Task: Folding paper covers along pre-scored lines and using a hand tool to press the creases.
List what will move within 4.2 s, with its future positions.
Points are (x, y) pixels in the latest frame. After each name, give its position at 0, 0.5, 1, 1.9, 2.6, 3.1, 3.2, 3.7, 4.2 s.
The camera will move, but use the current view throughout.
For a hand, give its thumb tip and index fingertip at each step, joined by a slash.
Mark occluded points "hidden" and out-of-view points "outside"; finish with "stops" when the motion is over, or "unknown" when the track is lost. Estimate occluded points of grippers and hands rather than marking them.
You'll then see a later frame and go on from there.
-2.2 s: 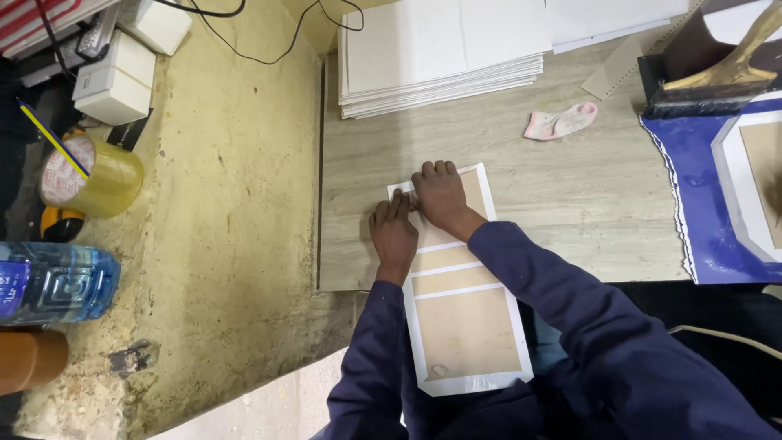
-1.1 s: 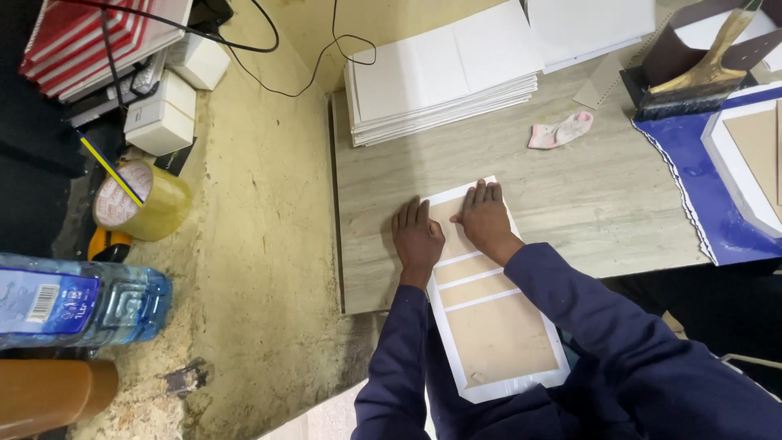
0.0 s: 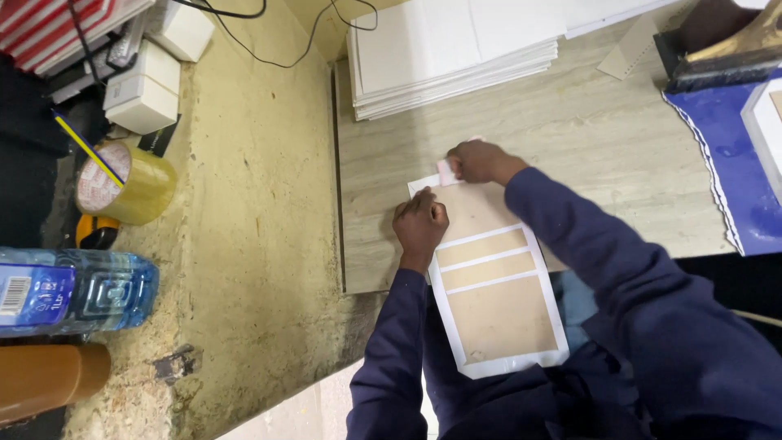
white paper cover with brown boards and tan spine strips: (487, 266) (489, 274) (486, 253) (465, 268) (465, 270) (467, 274) (468, 275) (486, 267) (490, 271)
small pink and white sock: (448, 170) (572, 95) stops
left hand: (430, 205)/(434, 197) (423, 200)/(427, 192) (386, 204)/(391, 196) (398, 198)/(406, 198) (391, 199)/(398, 211) (390, 203)/(390, 199) (391, 203)/(391, 199) (409, 190)/(412, 184) (414, 195)/(416, 206)
right hand: (458, 175)/(458, 174) (502, 198)/(493, 191) (439, 328)/(443, 319) (494, 178)/(488, 178) (493, 172)/(489, 166) (495, 169)/(490, 170) (494, 169)/(491, 171) (519, 160)/(522, 171) (525, 162)/(526, 173)

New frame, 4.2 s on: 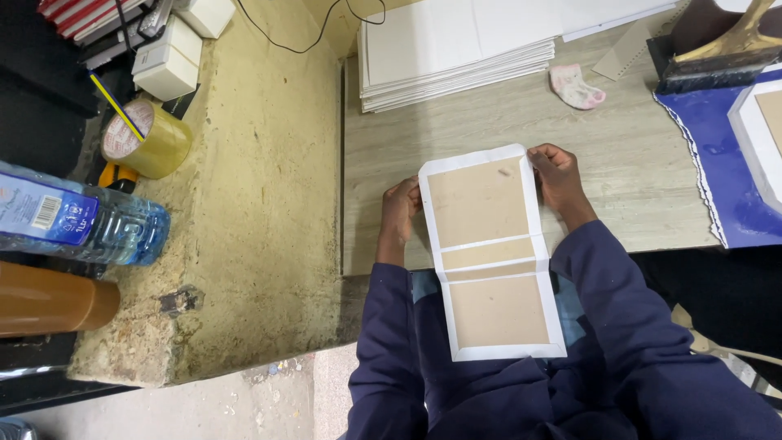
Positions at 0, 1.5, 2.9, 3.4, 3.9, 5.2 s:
small pink and white sock: (575, 88) (575, 88) (575, 88) (575, 88) (473, 128) (508, 149)
left hand: (418, 177)/(420, 188) (423, 166)/(422, 162) (437, 191)/(442, 178) (440, 189)/(442, 168) (440, 189)/(445, 177) (438, 196)/(448, 191)
right hand: (526, 150)/(527, 161) (499, 156)/(501, 144) (452, 185)/(488, 157) (477, 183)/(487, 171) (478, 144)/(479, 139) (525, 162)/(527, 159)

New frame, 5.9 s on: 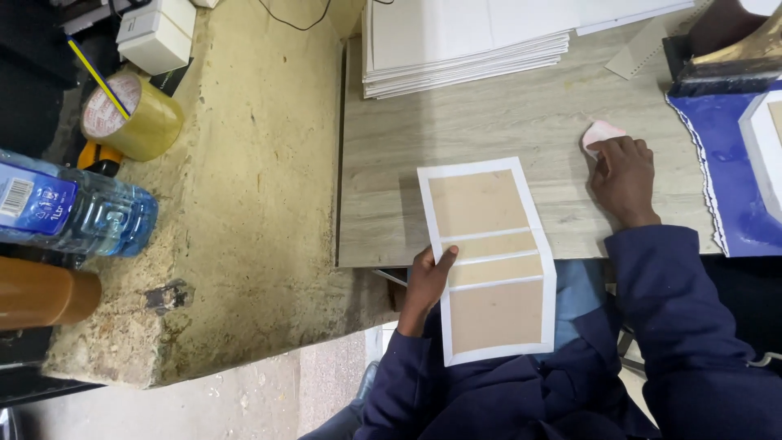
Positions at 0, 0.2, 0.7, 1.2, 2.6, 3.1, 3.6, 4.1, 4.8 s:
white paper cover with brown boards and tan spine strips: (490, 258) (468, 233) (483, 173) (474, 166) (474, 161) stops
small pink and white sock: (601, 136) (604, 134) (613, 148) (561, 162) (486, 175) (455, 106) (492, 191) (440, 115) (464, 173)
left hand: (454, 247)/(457, 254) (442, 227)/(433, 240) (491, 218)/(498, 176) (458, 190)/(445, 164) (451, 177)/(424, 155) (444, 175)/(423, 156) (435, 176)/(415, 157) (428, 178)/(415, 158) (426, 181)/(401, 159)
right hand: (605, 161)/(592, 146) (605, 160)/(594, 147) (636, 153)/(627, 140) (553, 173)/(555, 170) (483, 198)/(480, 199) (451, 125)/(450, 127) (493, 219)/(490, 219) (439, 138)/(437, 140) (462, 199)/(458, 195)

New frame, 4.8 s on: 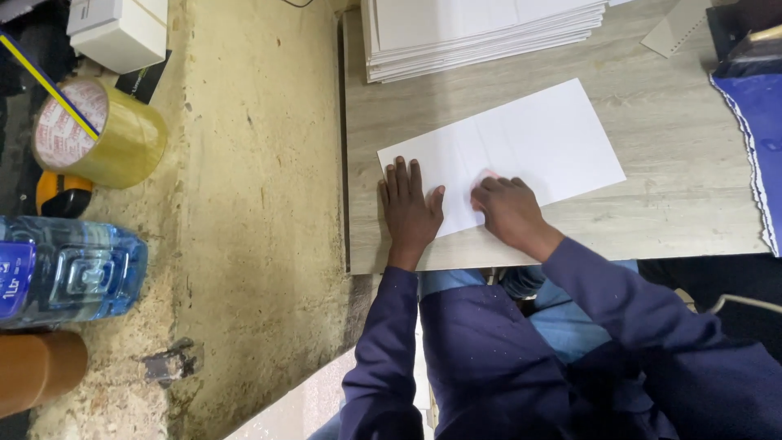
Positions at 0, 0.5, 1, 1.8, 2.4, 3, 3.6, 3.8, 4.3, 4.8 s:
small pink and white sock: (486, 180) (540, 109) (530, 129) (567, 93) (594, 116) (622, 152) (540, 105) (549, 101) (538, 174) (429, 221)
left hand: (443, 188)/(413, 163) (441, 192)/(413, 166) (443, 192)/(415, 166) (439, 192)/(414, 166) (441, 191)/(415, 164) (440, 190)/(414, 165) (419, 196)/(408, 172) (413, 191)/(404, 173) (405, 187)/(401, 169) (404, 187)/(404, 167)
right hand: (481, 205)/(476, 201) (519, 117)/(527, 117) (512, 138)/(519, 136) (559, 117)/(551, 117) (588, 135)/(584, 135) (612, 171)/(607, 173) (515, 117)/(523, 117) (516, 116)/(525, 116) (514, 190)/(522, 187) (414, 240)/(418, 239)

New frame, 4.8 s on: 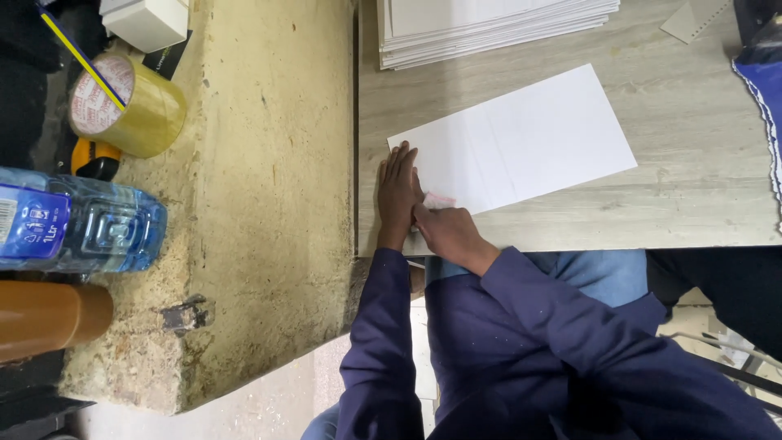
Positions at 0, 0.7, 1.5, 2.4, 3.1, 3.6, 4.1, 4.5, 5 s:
white paper cover with brown boards and tan spine strips: (510, 149) (509, 149) (511, 152) (508, 152) (515, 153) (523, 216) (549, 6) outside outside
small pink and white sock: (437, 202) (450, 163) (538, 163) (628, 110) (456, 221) (387, 217) (393, 221) stops
left hand: (415, 168)/(415, 149) (411, 175)/(416, 152) (424, 168)/(416, 151) (421, 171)/(415, 152) (442, 212)/(444, 201) (384, 202)/(386, 195) stops
right hand: (422, 219)/(426, 219) (433, 181)/(435, 174) (530, 176)/(531, 169) (587, 120)/(602, 120) (454, 200)/(451, 194) (501, 276)/(483, 258) outside (540, 25)/(541, 40) (629, 8)/(636, 1)

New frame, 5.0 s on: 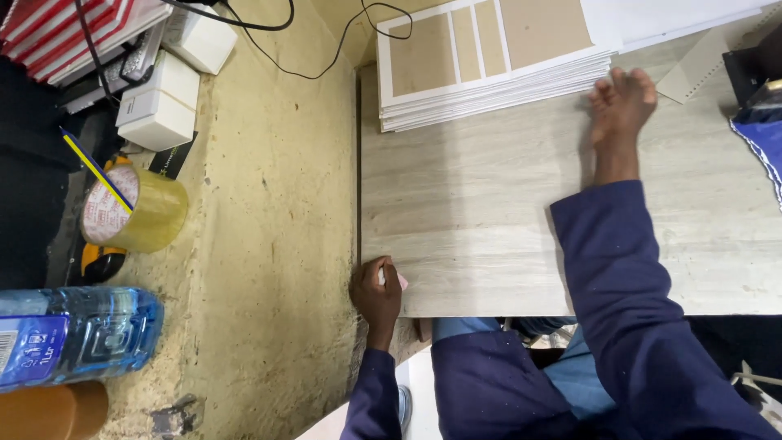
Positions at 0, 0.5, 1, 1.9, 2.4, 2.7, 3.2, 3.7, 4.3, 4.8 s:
small pink and white sock: (397, 281) (401, 281) (403, 279) hidden hidden (447, 230) (446, 168) stops
white paper cover with brown boards and a pink spine strip: (684, 17) (684, 17) (690, 6) (622, 101) (451, 259) (389, 341) (414, 312) (464, 310) (492, 298) (503, 291)
left hand: (387, 262)/(390, 259) (388, 264)/(391, 261) (390, 265)/(393, 262) (457, 232)/(433, 212) (412, 278)/(406, 269) (352, 383)/(334, 365) (393, 335)/(371, 319) (450, 334)/(424, 309) (418, 344)/(400, 321) (388, 258)/(373, 239)
right hand: (623, 75)/(629, 68) (710, 30)/(694, 42) (742, 14)/(698, 27) (634, 140)/(623, 101) (535, 239)/(512, 237) (460, 247)/(448, 234) (474, 367)/(468, 303) (502, 339)/(475, 325) (580, 308)/(590, 271) (601, 195)/(589, 192)

